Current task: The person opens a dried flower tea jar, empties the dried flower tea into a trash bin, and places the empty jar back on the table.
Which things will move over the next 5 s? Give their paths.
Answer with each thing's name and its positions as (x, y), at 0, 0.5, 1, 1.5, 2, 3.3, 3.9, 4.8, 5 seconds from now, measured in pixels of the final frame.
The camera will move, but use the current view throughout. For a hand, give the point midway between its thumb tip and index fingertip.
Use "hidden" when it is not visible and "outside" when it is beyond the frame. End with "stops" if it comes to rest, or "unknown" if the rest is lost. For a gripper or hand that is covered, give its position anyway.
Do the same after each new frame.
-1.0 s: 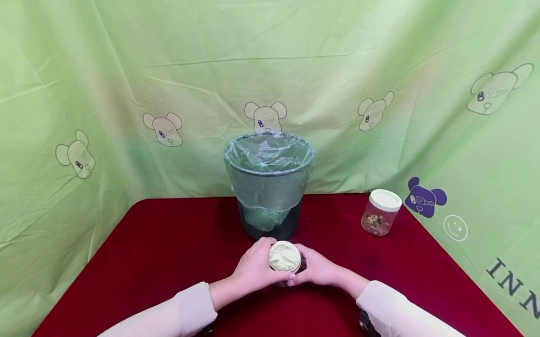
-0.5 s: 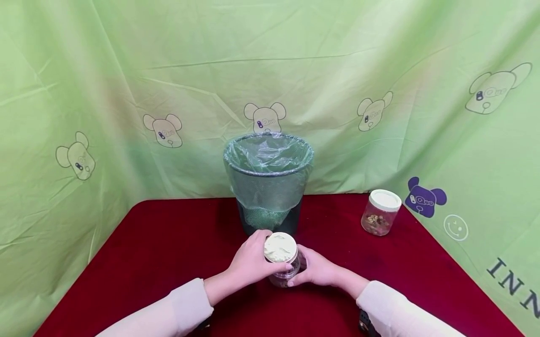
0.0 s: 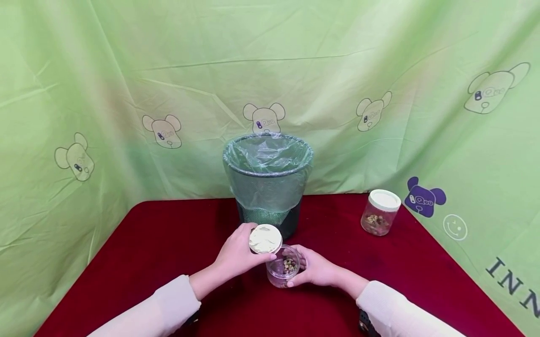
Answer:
round gold metal lid: (265, 240) (252, 238) (246, 241) (242, 246) (241, 247) stops
left hand: (271, 243) (257, 240) (250, 243) (246, 249) (245, 251) (245, 258) (241, 237) (232, 164) (231, 154)

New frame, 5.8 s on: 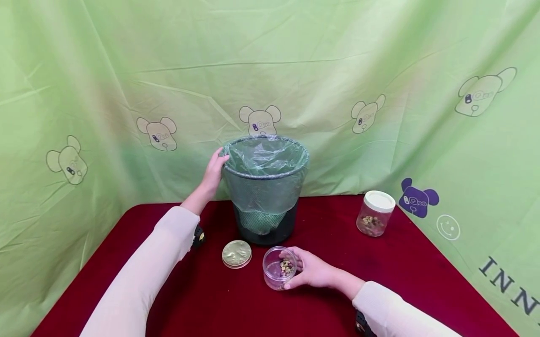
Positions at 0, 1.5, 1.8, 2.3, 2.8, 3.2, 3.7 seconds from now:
short clear plastic tea jar: (280, 268) (291, 252) (303, 234) (331, 200) (339, 160) (325, 140) (310, 124)
right hand: (288, 271) (298, 255) (311, 237) (339, 203) (346, 163) (332, 144) (317, 127)

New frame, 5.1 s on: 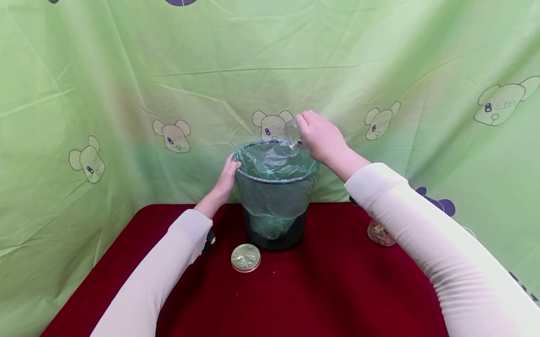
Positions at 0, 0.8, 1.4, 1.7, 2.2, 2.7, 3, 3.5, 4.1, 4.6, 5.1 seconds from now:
short clear plastic tea jar: (300, 133) (295, 139) (293, 142) (291, 142) (289, 141) (288, 140) stops
right hand: (311, 125) (303, 132) (295, 136) (294, 136) (289, 136) (283, 139) (283, 143) stops

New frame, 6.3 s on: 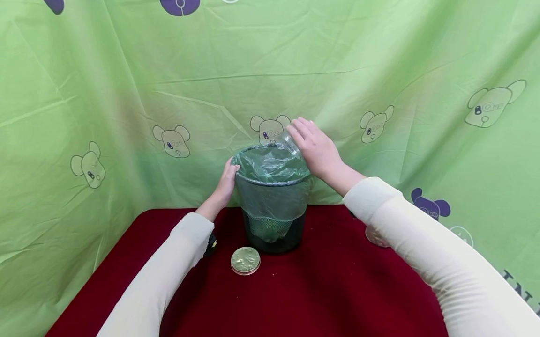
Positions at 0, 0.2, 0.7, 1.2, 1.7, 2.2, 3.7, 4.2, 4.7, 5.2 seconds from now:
short clear plastic tea jar: (295, 139) (298, 140) (309, 137) (323, 137) (335, 145) (343, 156) (328, 211) (318, 228) (316, 237) (316, 240)
right hand: (304, 132) (313, 132) (321, 136) (334, 139) (343, 146) (350, 158) (336, 213) (325, 230) (323, 240) (324, 244)

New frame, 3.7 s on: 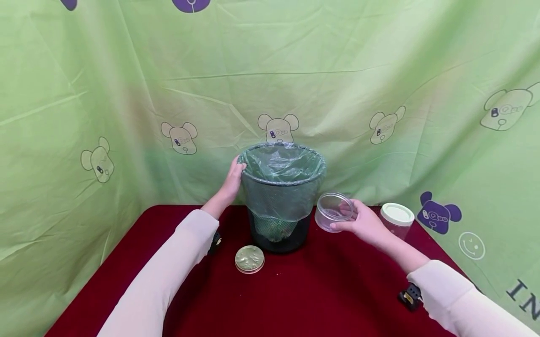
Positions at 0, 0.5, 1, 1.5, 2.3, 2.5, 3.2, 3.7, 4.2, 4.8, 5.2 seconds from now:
short clear plastic tea jar: (335, 213) (324, 229) (321, 238) (322, 241) stops
right hand: (343, 214) (331, 232) (329, 241) (330, 246) (330, 248) (329, 248) (329, 247) (334, 233) (354, 208) (389, 196) (409, 200)

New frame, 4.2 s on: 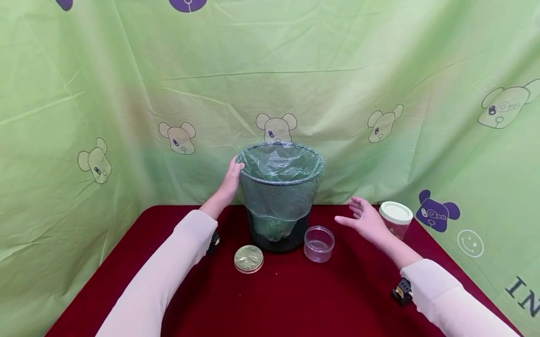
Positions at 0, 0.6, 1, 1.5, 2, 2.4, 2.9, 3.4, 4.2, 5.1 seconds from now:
tall clear jar with white lid: (392, 225) (392, 225) (392, 225) (392, 225) (392, 226) (392, 225) (392, 225) (392, 226) (389, 231) (374, 241)
right hand: (352, 207) (387, 195) (407, 198) (409, 216) (398, 220) (396, 219) (395, 221) (397, 222) (393, 228) (379, 237)

